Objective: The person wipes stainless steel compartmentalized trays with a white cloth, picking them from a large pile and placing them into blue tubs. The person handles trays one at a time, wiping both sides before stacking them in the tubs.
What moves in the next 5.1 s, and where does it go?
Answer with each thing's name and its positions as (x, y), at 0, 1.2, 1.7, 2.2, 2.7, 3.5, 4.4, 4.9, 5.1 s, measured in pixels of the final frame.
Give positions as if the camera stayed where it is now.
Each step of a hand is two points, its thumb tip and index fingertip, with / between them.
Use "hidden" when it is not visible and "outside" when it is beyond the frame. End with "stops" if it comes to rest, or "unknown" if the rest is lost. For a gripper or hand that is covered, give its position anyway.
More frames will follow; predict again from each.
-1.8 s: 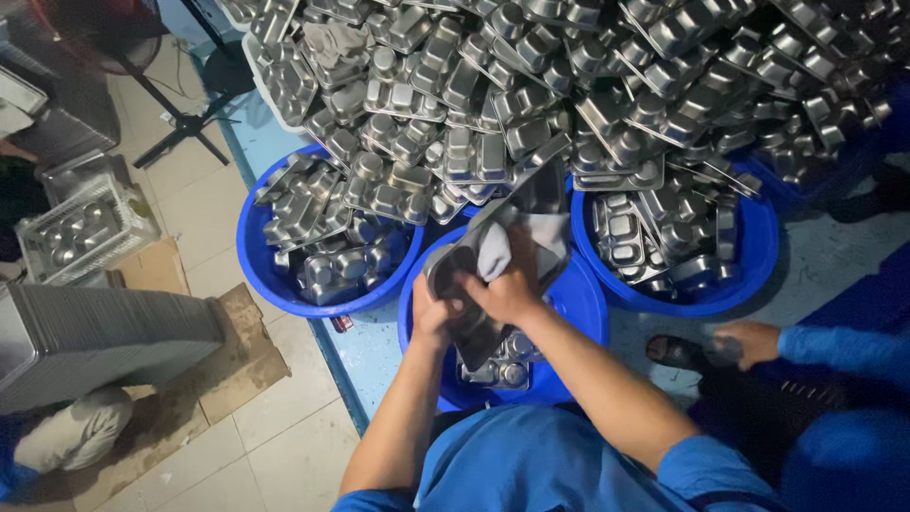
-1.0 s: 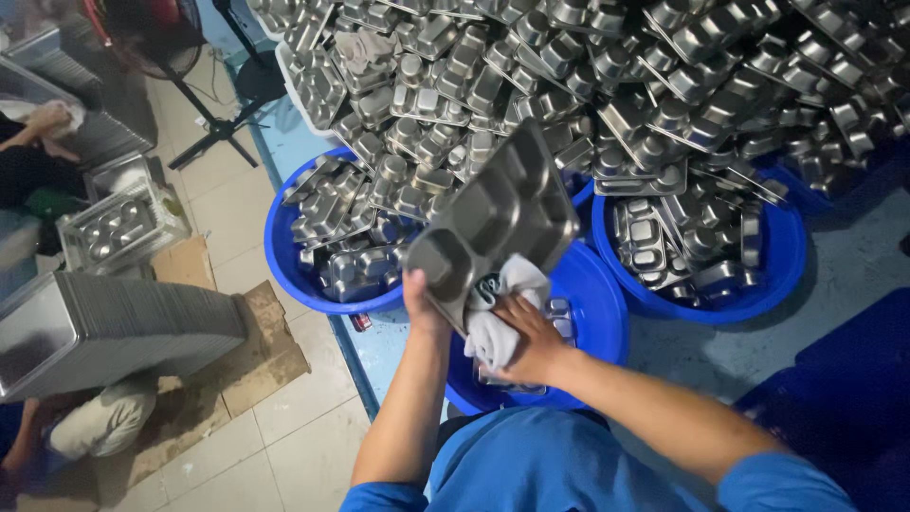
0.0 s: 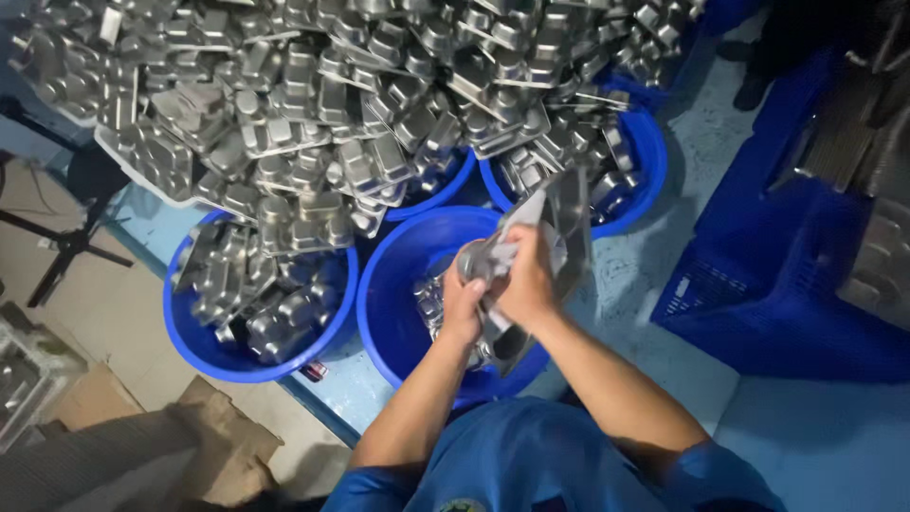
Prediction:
white cloth: (519, 253) (811, 460) (865, 406) (756, 254) (522, 287) (429, 286) (431, 289) (423, 266) (424, 237)
steel compartment tray: (529, 270) (847, 377) (851, 365) outside outside hidden hidden hidden hidden
left hand: (482, 287)/(486, 249) (756, 364)/(751, 350) (794, 390)/(777, 380) (733, 265)/(724, 249) (516, 295)/(514, 275) (410, 293)/(395, 287) (375, 269)/(379, 273) (396, 268)/(395, 258) (398, 278)/(400, 270)
right hand: (486, 272)/(512, 234) (826, 445)/(835, 444) (880, 395)/(895, 390) (755, 282)/(764, 242) (536, 284)/(533, 238) (442, 287)/(423, 286) (438, 293)/(434, 291) (427, 275)/(426, 266) (416, 231)/(414, 231)

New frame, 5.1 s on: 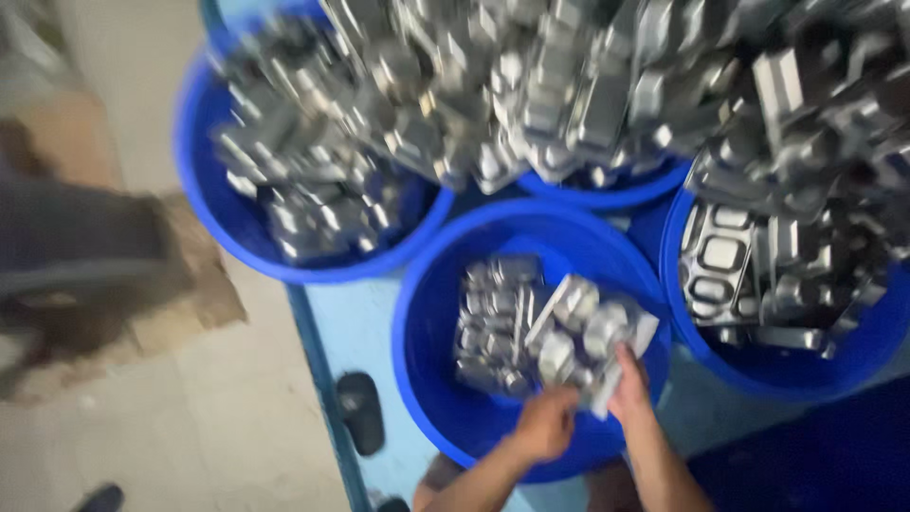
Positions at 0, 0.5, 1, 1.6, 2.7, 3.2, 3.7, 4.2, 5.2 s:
white cloth: (626, 363) outside outside outside outside outside outside outside outside
steel compartment tray: (589, 341) outside outside outside outside outside outside outside outside
left hand: (564, 418)/(572, 405) outside/(610, 509) outside outside outside unknown
right hand: (619, 348)/(605, 335) outside/(626, 498) outside outside outside outside outside outside outside

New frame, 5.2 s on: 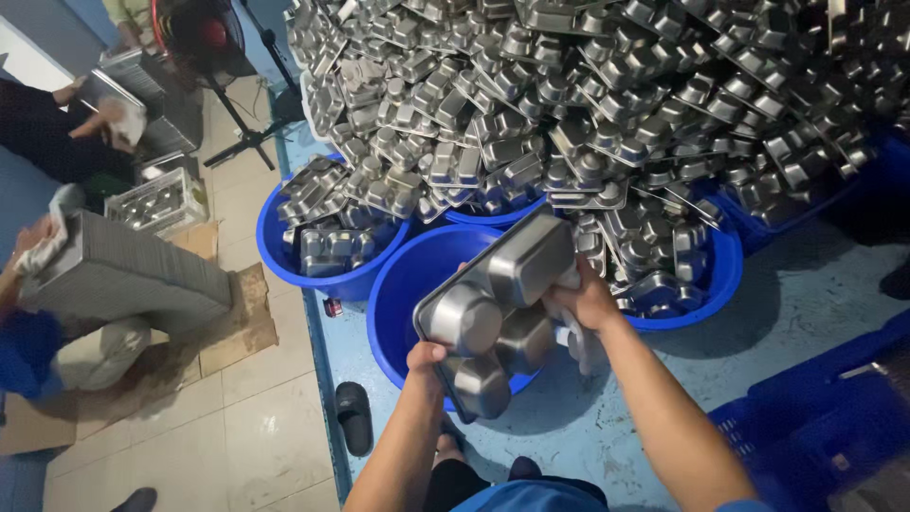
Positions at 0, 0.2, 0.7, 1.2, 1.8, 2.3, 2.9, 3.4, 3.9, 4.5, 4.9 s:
white cloth: (574, 320) (587, 329) (534, 261) (542, 296) (525, 299) (597, 259) (589, 311) (582, 351) (518, 279) (503, 345) (531, 289)
steel compartment tray: (495, 306) (486, 312) (507, 291) (429, 297) (447, 276) (516, 317) (537, 298) (520, 270) (486, 271) (518, 264) (500, 272)
left hand: (433, 352)/(464, 292) (418, 353)/(450, 297) (510, 380)/(505, 287) (356, 337)/(388, 284) (392, 331)/(416, 280) (476, 396)/(500, 314) (548, 408)/(601, 324) (463, 318)/(474, 298) (427, 309)/(449, 284) (443, 306)/(451, 275) (423, 316)/(440, 287)
right hand: (550, 291)/(561, 255) (565, 277)/(558, 279) (550, 266)/(540, 244) (532, 218)/(515, 226) (543, 233)/(519, 235) (594, 243)/(562, 234) (624, 306)/(574, 309) (566, 313)/(564, 305) (525, 343)/(528, 293) (503, 345)/(497, 327) (541, 305)/(544, 285)

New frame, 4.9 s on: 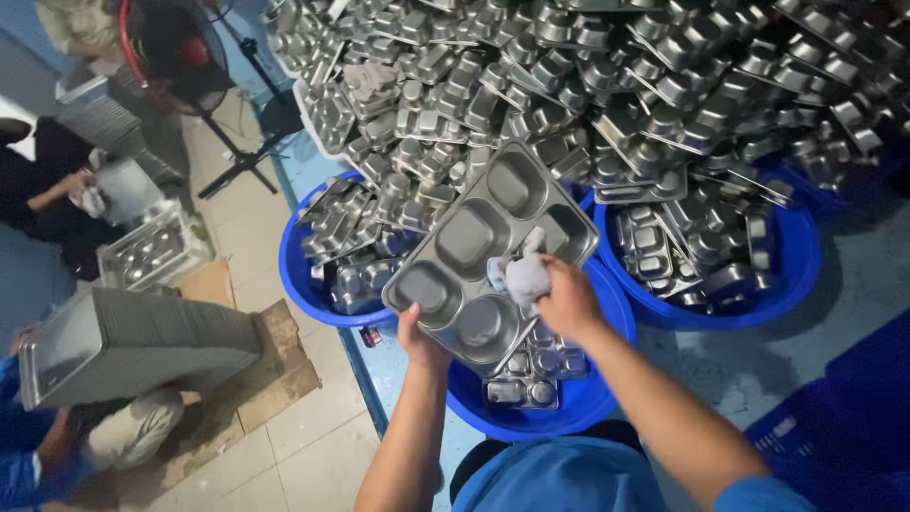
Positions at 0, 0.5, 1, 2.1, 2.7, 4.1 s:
white cloth: (523, 273) (557, 240) (649, 282) outside outside outside
steel compartment tray: (491, 259) (522, 299) (607, 311) (871, 352) outside outside
left hand: (416, 309)/(432, 278) (470, 344)/(473, 294) (601, 358)/(586, 296) (835, 329)/(829, 311) outside outside
right hand: (534, 288)/(536, 268) (535, 264)/(570, 218) (618, 328)/(624, 300) (829, 387)/(887, 331) outside outside

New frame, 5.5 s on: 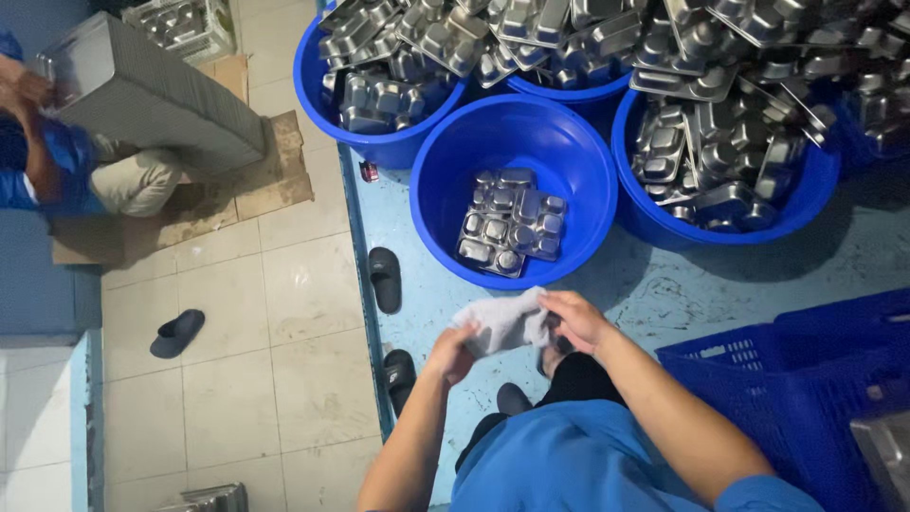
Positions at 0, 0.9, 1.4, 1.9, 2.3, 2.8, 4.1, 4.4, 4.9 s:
white cloth: (505, 321) (532, 247) (577, 302) (555, 264) (522, 198) (495, 184) (523, 295) (499, 324) (492, 307)
steel compartment tray: (537, 225) (537, 225) (545, 256) (536, 235) (508, 217) (520, 202) (519, 278) (490, 271) (468, 241)
left hand: (468, 319)/(482, 308) (537, 269)/(540, 261) (523, 283)/(517, 281) (540, 279)/(543, 245) (510, 216)/(514, 198) (466, 212)/(505, 187) (503, 321)/(512, 263) (466, 282)/(481, 240) (421, 238)/(445, 223)
right hand: (542, 300)/(529, 303) (550, 267)/(540, 267) (580, 315)/(582, 308) (559, 257)/(547, 261) (512, 214)/(524, 191) (468, 226)/(493, 178) (524, 284)/(532, 258) (496, 340)/(515, 296) (489, 315)/(518, 284)

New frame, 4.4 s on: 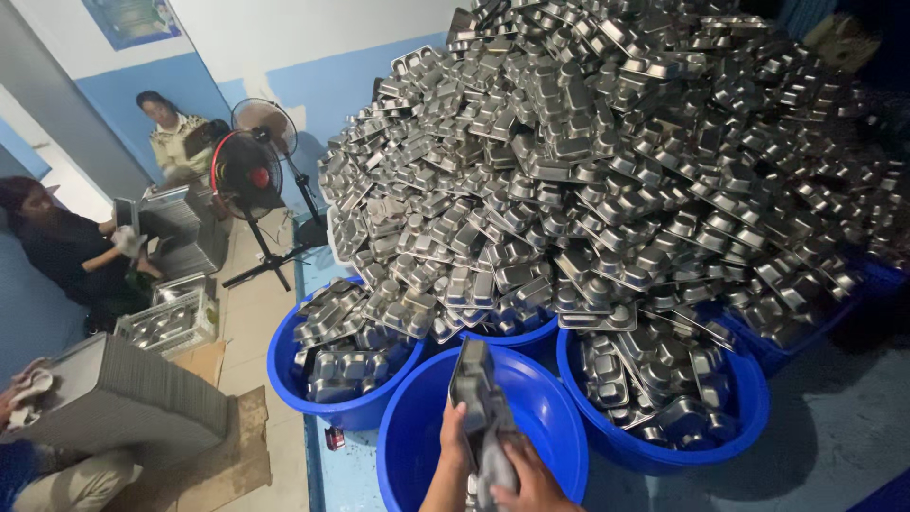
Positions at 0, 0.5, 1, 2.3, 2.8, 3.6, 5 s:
white cloth: (496, 462) (487, 453) (479, 364) (508, 326) (533, 382) (524, 337) (507, 268)
steel compartment tray: (479, 412) (455, 396) (447, 357) (443, 345) (458, 360) (440, 338) (494, 318)
left hand: (463, 405)/(469, 376) (417, 389)/(435, 378) (415, 348)/(444, 334) (389, 340)/(415, 321) (396, 348)/(427, 330) (372, 311)/(403, 290) (480, 342)/(494, 342)
right hand: (496, 481)/(505, 430) (485, 460)/(506, 427) (476, 392)/(479, 339) (497, 336)/(512, 308) (539, 329)/(531, 328) (525, 270)/(514, 276) (509, 274)/(498, 273)

